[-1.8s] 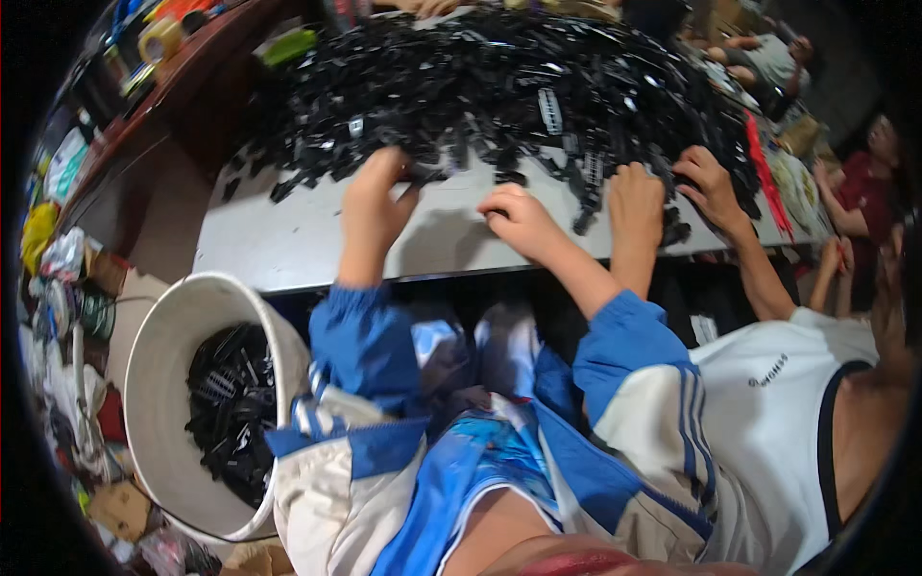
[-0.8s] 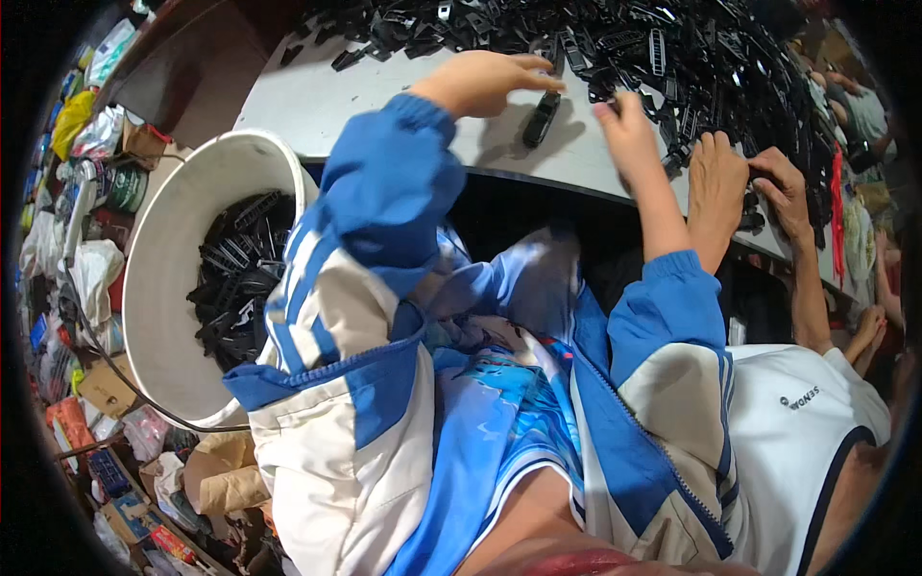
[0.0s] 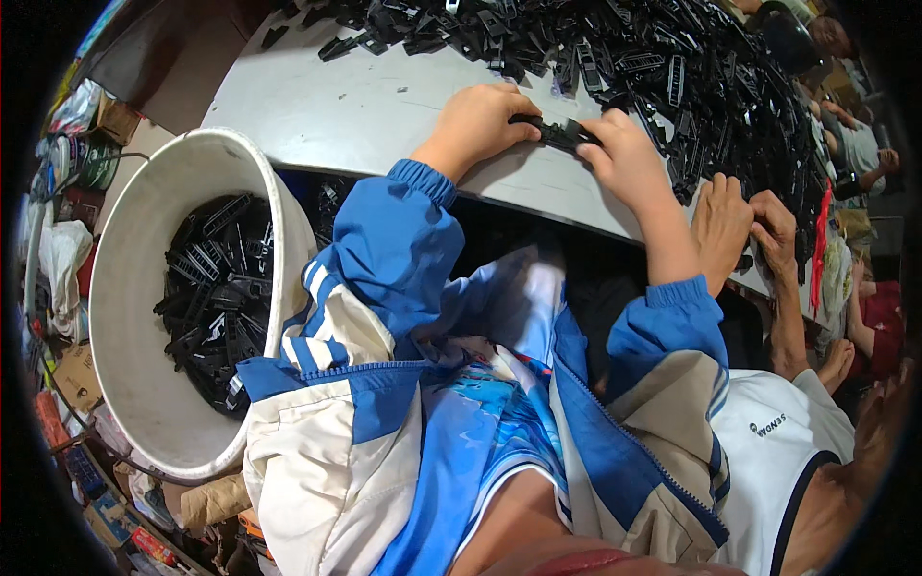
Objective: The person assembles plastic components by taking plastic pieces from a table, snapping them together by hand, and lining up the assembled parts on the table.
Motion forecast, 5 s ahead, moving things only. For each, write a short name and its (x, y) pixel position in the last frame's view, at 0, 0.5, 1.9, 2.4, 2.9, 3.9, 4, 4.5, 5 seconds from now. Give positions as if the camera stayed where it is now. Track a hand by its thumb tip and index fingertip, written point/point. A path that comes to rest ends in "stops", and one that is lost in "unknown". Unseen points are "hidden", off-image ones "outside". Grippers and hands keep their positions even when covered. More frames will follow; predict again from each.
black plastic clip piece: (542, 130) (539, 131) (558, 137) (561, 139) hidden hidden hidden hidden hidden
black plastic clip piece: (579, 137) (570, 139) (595, 141) (597, 149) (626, 44) hidden hidden hidden hidden
black plastic clip piece: hidden hidden hidden hidden hidden (650, 177) (643, 183) (583, 120) (565, 145)
black plastic clip piece: hidden hidden hidden hidden hidden hidden (483, 22) (474, 56) (531, 126)
left hand: (534, 135)/(532, 114) (537, 137)/(536, 115) (546, 141)/(543, 122) (548, 142)/(543, 123) (456, 85)/(461, 82) (465, 30)/(496, 5) (460, 30)/outside (473, 67)/(479, 49) (534, 140)/(536, 116)
right hand: (585, 151)/(586, 131) (576, 146)/(578, 127) (596, 153)/(595, 131) (599, 162)/(602, 143) (522, 29)/(499, 6) (644, 188)/(645, 171) (642, 185)/(633, 174) (580, 137)/(594, 130) (618, 145)/(598, 108)

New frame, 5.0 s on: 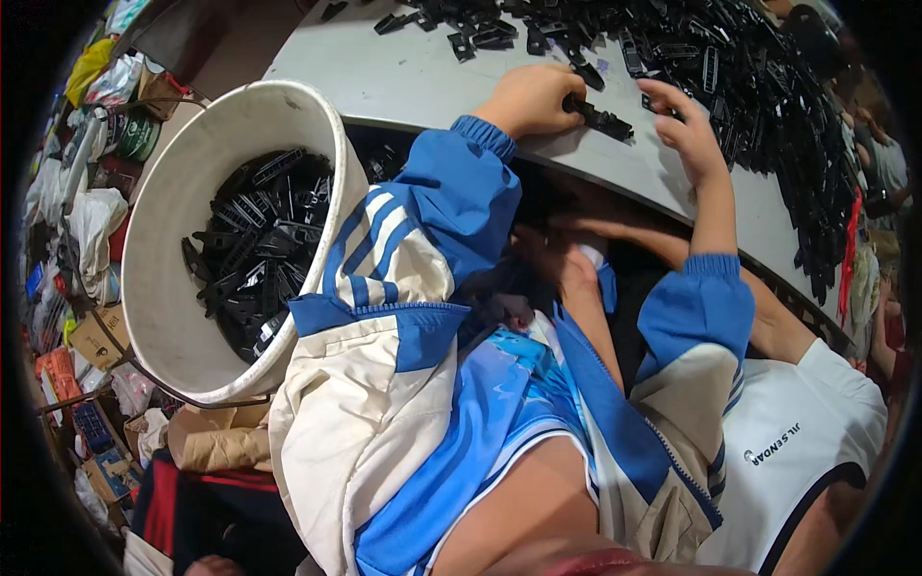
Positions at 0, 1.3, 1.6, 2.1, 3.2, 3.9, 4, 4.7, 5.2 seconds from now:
black plastic clip piece: (605, 122) hidden (597, 165) hidden hidden hidden hidden hidden hidden
black plastic clip piece: hidden hidden hidden hidden (595, 107) (589, 114) (575, 109) (616, 202) hidden
left hand: (576, 116)/(578, 94) (605, 241)/(637, 170) (582, 202)/(614, 159) (637, 51)/(622, 39) (548, 128)/(546, 105) (544, 116)/(542, 92) (552, 118)/(550, 96) (574, 222)/(637, 173) (670, 83)/(675, 52)
right hand: (654, 125)/(636, 90) (568, 221)/(581, 164) (576, 187)/(593, 152) (691, 150)/(690, 138) (605, 120)/(589, 94) (595, 122)/(593, 101) (576, 131)/(574, 107) (616, 206)/(613, 164) (676, 157)/(666, 145)

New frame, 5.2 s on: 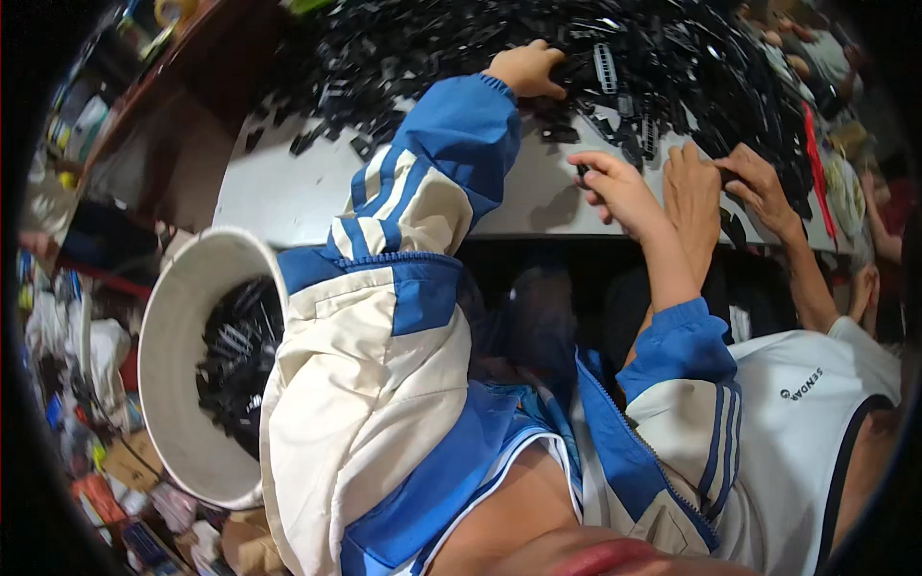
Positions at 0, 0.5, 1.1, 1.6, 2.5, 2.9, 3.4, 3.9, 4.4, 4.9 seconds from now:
black plastic clip piece: hidden (480, 135) (476, 157) (495, 191) (501, 159) (493, 161) (504, 158) hidden hidden hidden
black plastic clip piece: (583, 171) (602, 160) (519, 165) (553, 154) (533, 148) (525, 155) (539, 154) (500, 149) hidden hidden
left hand: (561, 93)/(557, 60) (462, 82)/(455, 74) (456, 167)/(449, 140) (457, 173)/(485, 155) (480, 171)/(479, 155) (466, 170)/(468, 153) (479, 170)/(481, 153) (488, 164)/(483, 149) (463, 127)/(428, 101) (426, 118)/(418, 96)
right hand: (581, 168)/(570, 159) (594, 170)/(597, 174) (537, 174)/(551, 169) (539, 169)/(541, 148) (541, 160)/(534, 138) (530, 159)/(530, 143) (548, 160)/(547, 139) (512, 157)/(504, 138) (620, 204)/(665, 68) (473, 140)/(481, 116)

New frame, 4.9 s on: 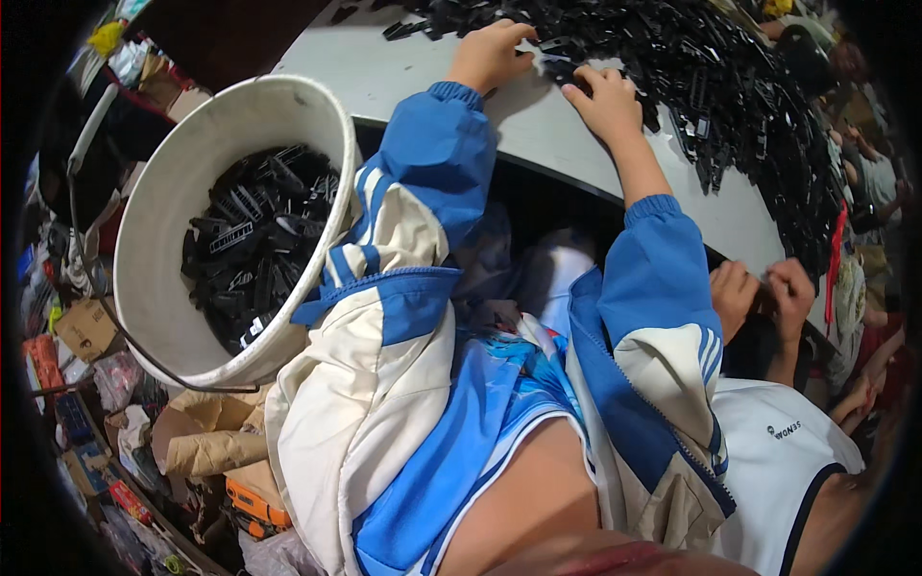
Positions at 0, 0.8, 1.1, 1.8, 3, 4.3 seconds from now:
black plastic clip piece: hidden hidden hidden (509, 51) (551, 45) (616, 126)
black plastic clip piece: hidden hidden hidden (575, 133) (605, 129) (668, 123)
left hand: (532, 56)/(533, 35) (563, 93)/(545, 77) (541, 71)/(542, 50) (515, 30)/(500, 22) (573, 53)/(564, 40) (585, 119)/(589, 112)
right hand: (564, 95)/(577, 78) (671, 119)/(706, 125) (674, 131)/(673, 123) (604, 150)/(604, 148) (605, 120)/(621, 119) (670, 129)/(668, 109)

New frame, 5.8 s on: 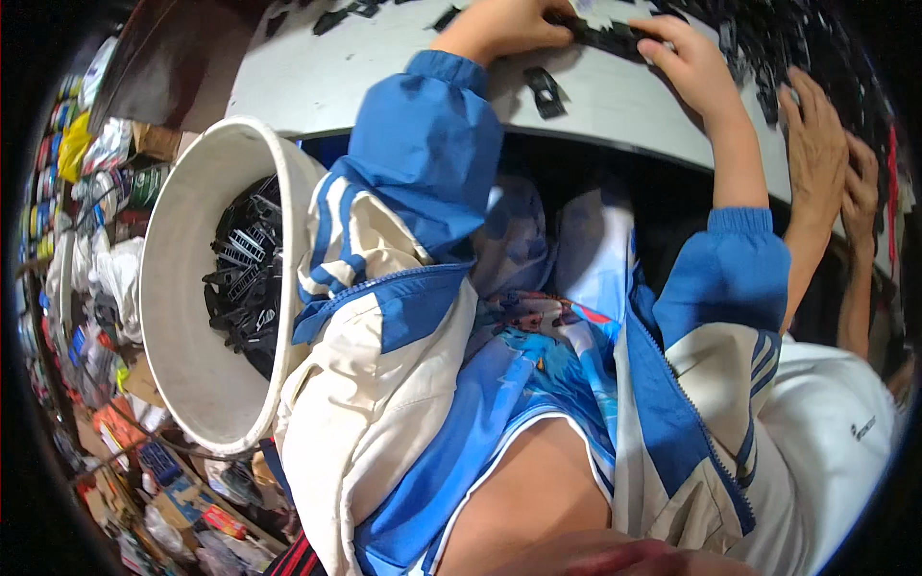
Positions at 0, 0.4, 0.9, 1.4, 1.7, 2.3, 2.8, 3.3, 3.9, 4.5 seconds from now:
black plastic clip piece: (545, 92) (545, 92) (545, 92) (545, 92) (545, 92) (545, 92) (545, 92) (545, 92) (545, 92) (633, 82)
black plastic clip piece: hidden hidden hidden hidden (394, 11) (452, 23) hidden hidden (551, 12) (605, 62)
black plastic clip piece: hidden hidden hidden hidden (701, 57) (704, 62) (694, 62) (683, 62) (700, 36) (697, 71)
left hand: (565, 31)/(568, 17) (569, 39)/(572, 18) outside outside (414, 3)/outside (471, 40)/(442, 17) (488, 10)/outside (506, 44)/(515, 20) (558, 34)/(565, 2) (601, 83)/(606, 50)

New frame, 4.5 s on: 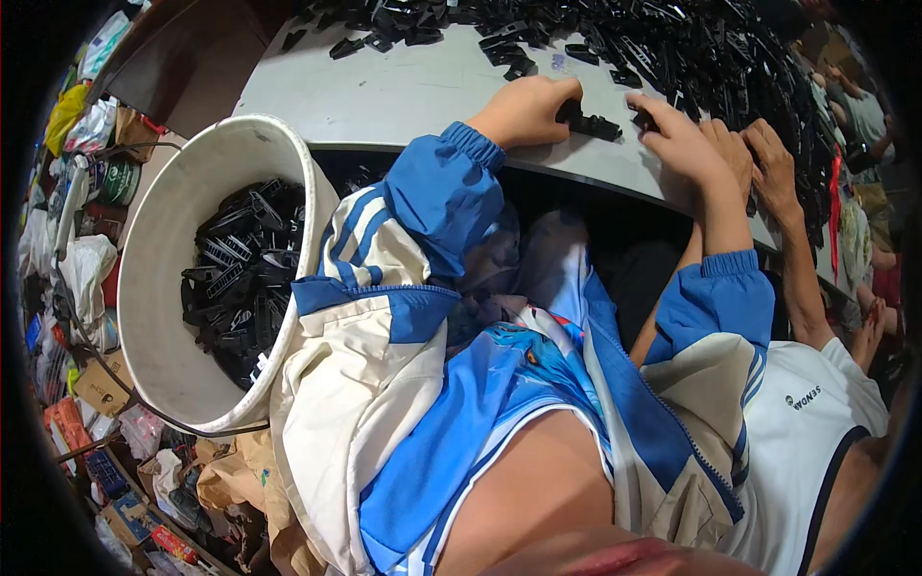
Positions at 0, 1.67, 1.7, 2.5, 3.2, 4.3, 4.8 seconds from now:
black plastic clip piece: (591, 125) (587, 127) (586, 124) (419, 86) stops
black plastic clip piece: (643, 118) (606, 130) (603, 128) hidden hidden hidden hidden
black plastic clip piece: hidden hidden hidden (540, 117) (651, 130) (620, 100) (678, 75)
black plastic clip piece: hidden hidden hidden hidden (629, 46) (589, 122) (583, 115)
left hand: (564, 128)/(571, 101) (566, 116)/(565, 96) (565, 110)/(563, 91) (533, 92)/(556, 74) (621, 47)/(631, 40) (576, 132)/(569, 111) (568, 109)/(609, 96)
right hand: (636, 130)/(627, 98) (602, 141)/(592, 111) (601, 139)/(592, 110) (556, 106)/(554, 73) (645, 144)/(656, 121) (599, 102)/(619, 86) (663, 86)/(664, 59)

